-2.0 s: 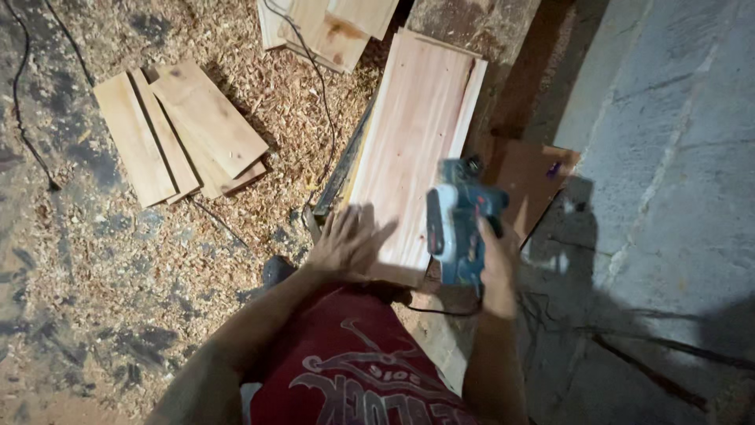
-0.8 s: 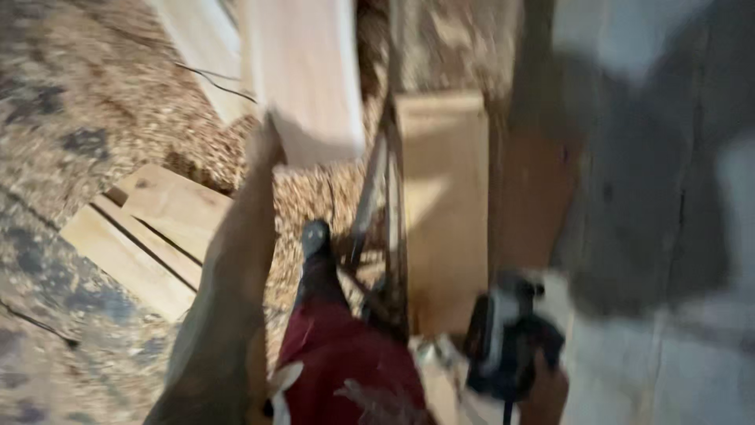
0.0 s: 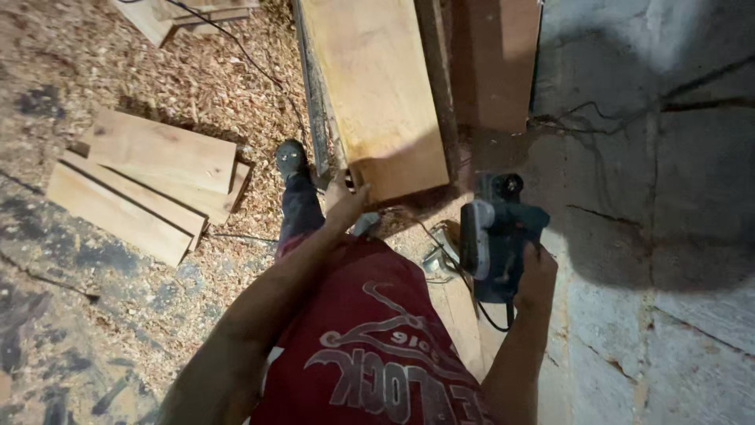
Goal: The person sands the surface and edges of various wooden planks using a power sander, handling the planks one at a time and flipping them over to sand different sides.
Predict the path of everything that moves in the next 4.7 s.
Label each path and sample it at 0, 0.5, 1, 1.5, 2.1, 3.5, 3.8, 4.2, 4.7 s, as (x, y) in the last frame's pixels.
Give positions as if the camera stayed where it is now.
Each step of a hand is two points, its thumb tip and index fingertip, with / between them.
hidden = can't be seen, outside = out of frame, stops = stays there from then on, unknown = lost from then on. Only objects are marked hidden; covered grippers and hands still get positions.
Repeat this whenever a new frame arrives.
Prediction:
blue power sander: (500, 240) (498, 263) (485, 276) (479, 276) (471, 268) (432, 224) (424, 202) (401, 86) outside
plain yellowish plank: (375, 83) (336, 54) (346, 67) (354, 63) (361, 67) (360, 100) (357, 90) (345, 59) (346, 53)
left hand: (367, 185)/(347, 174) (296, 151)/(286, 132) (352, 172)/(351, 144) (310, 116)/(284, 100) (324, 145)/(323, 166) (393, 164)/(391, 160) (330, 76)/(294, 70) (334, 90)/(298, 87) (340, 87)/(303, 83)
right hand: (529, 241)/(522, 240) (524, 260)/(514, 261) (514, 270)/(502, 275) (507, 269)/(495, 267) (502, 260)/(487, 260) (457, 234)/(451, 228) (440, 226)/(442, 214) (420, 101)/(419, 100) outside

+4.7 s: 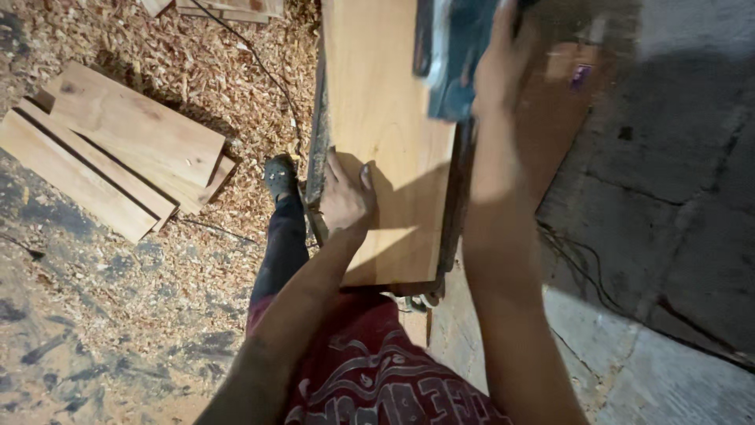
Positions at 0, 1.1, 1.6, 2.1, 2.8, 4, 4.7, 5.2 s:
blue power sander: (458, 47) (414, 244) (432, 79) (435, 88) (403, 239) (410, 224) (388, 235) (380, 124)
plain yellowish plank: (387, 136) (388, 167) (387, 156) (400, 167) (424, 144) (444, 152) (445, 139) (446, 130)
left hand: (369, 163)/(326, 147) (351, 168)/(331, 140) (355, 162)/(342, 137) (352, 153)/(347, 130) (377, 94)/(374, 70) (360, 123)/(353, 101) unknown
right hand: (513, 9)/(496, 19) (433, 273)/(436, 265) (480, 45)/(476, 46) (475, 78)/(474, 66) (426, 275)/(424, 268) (437, 261)/(443, 239) (404, 270)/(406, 252) (412, 134)/(402, 130)

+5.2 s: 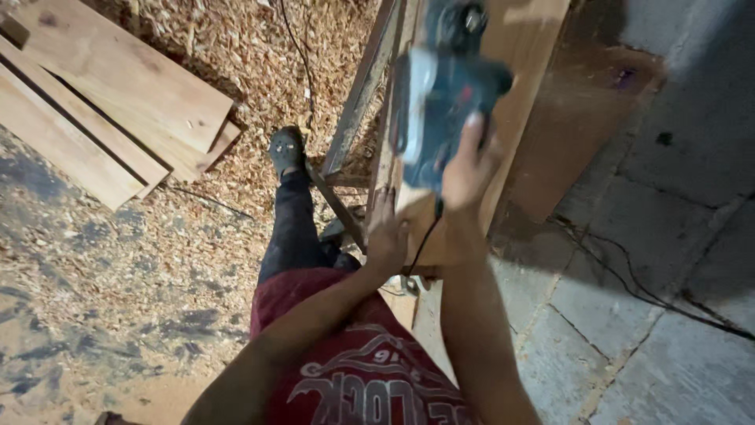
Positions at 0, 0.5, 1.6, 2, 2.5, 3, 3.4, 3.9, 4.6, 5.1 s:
blue power sander: (446, 100) hidden (520, 286) (509, 274) (500, 263) (483, 296) (474, 287) (459, 253) (482, 90) (451, 157)
plain yellowish plank: (493, 118) (465, 126) (436, 53) (369, 22) outside outside hidden hidden hidden hidden
plank with dark knot and center streak: hidden hidden (440, 332) (440, 332) (440, 332) (467, 142) (442, 131) (442, 131) (427, 66) (433, 73)
left hand: (405, 215)/(388, 183) (414, 214)/(398, 183) (333, 119)/(338, 140) (369, 96)/(362, 107) outside (398, 179)/(389, 160) (404, 239)/(420, 219) (488, 308)/(460, 255) (387, 114)/(356, 91) (379, 110)/(367, 86)

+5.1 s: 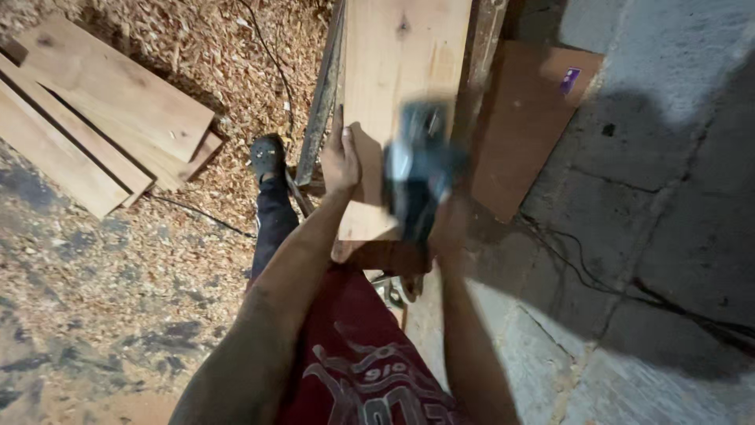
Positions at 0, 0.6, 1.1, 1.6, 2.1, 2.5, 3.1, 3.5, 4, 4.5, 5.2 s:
blue power sander: (419, 171) (416, 38) (413, 165) (419, 149) (431, 151) (440, 16) (422, 271) (450, 128) (433, 178) (448, 81) (413, 152)
plank with dark knot and center streak: (395, 94) (383, 108) (400, 84) (384, 98) (391, 103) (393, 101) (389, 126) (397, 116) (395, 111) (390, 104) (395, 88)
left hand: (348, 130)/(336, 107) (344, 124)/(337, 104) (350, 141)/(339, 118) (348, 137)/(334, 116) (353, 142)/(334, 123) (353, 136)/(335, 115) (351, 137)/(329, 118) (357, 143)/(335, 122) (360, 131)/(338, 113) (359, 133)/(335, 114) (349, 136)/(341, 113)
right hand: (442, 183)/(444, 173) (448, 19)/(436, 31) (428, 193)/(434, 181) (441, 172)/(449, 155) (450, 169)/(450, 157) outside (433, 302)/(434, 292) (473, 141)/(462, 138) (453, 200)/(463, 193) (477, 71)/(476, 63) (436, 172)/(437, 166)

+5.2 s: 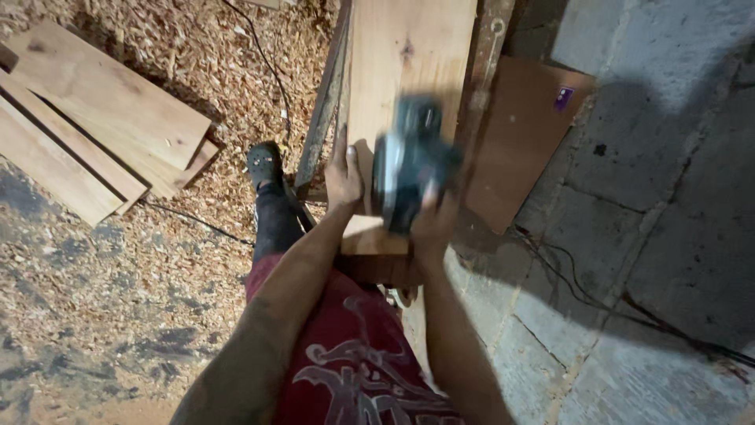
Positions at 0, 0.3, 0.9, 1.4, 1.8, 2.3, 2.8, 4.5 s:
blue power sander: (413, 163) (431, 47) (422, 145) (437, 174) (429, 244) (456, 79) hidden (416, 172)
plank with dark knot and center streak: (395, 100) (396, 122) (390, 112) (391, 139) (388, 138) (393, 116) (386, 137) (382, 114)
left hand: (350, 147)/(342, 124) (355, 146)/(344, 126) (355, 150)/(344, 129) (353, 145)/(338, 127) (347, 159)/(329, 140) (354, 147)/(339, 130) (350, 135)/(330, 120) (345, 127)/(332, 113)
right hand: (435, 183)/(436, 176) (469, 19)/(458, 28) (442, 167)/(440, 158) (455, 203)/(464, 190) (439, 273)/(433, 277) (485, 72)/(479, 72) unknown

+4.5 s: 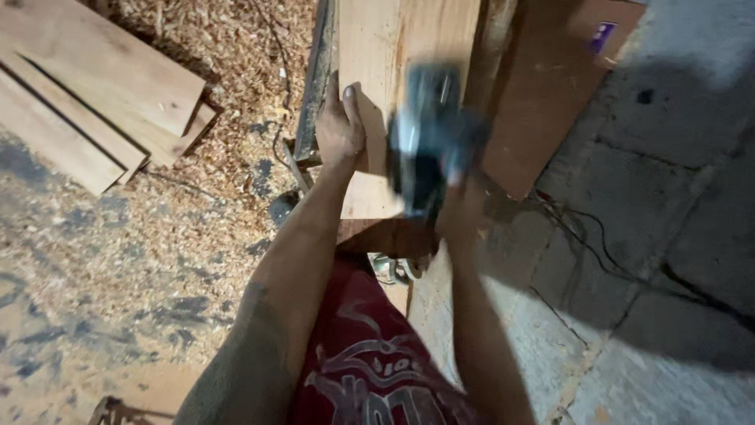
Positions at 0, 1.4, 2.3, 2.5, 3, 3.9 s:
blue power sander: (432, 139) (407, 201) outside (404, 10) (485, 245) (535, 297)
plank with dark knot and center streak: (393, 71) (402, 55) (381, 40) (373, 20) (430, 109) (408, 69)
left hand: (350, 89)/(334, 70) (322, 75)/(339, 75) (311, 75)/(321, 76) (301, 72)/(311, 69) outside (324, 182)/(311, 165)
right hand: (457, 176)/(460, 162) (428, 246)/(437, 228) outside (418, 24)/(412, 38) (487, 279)/(489, 270) (533, 335)/(524, 328)

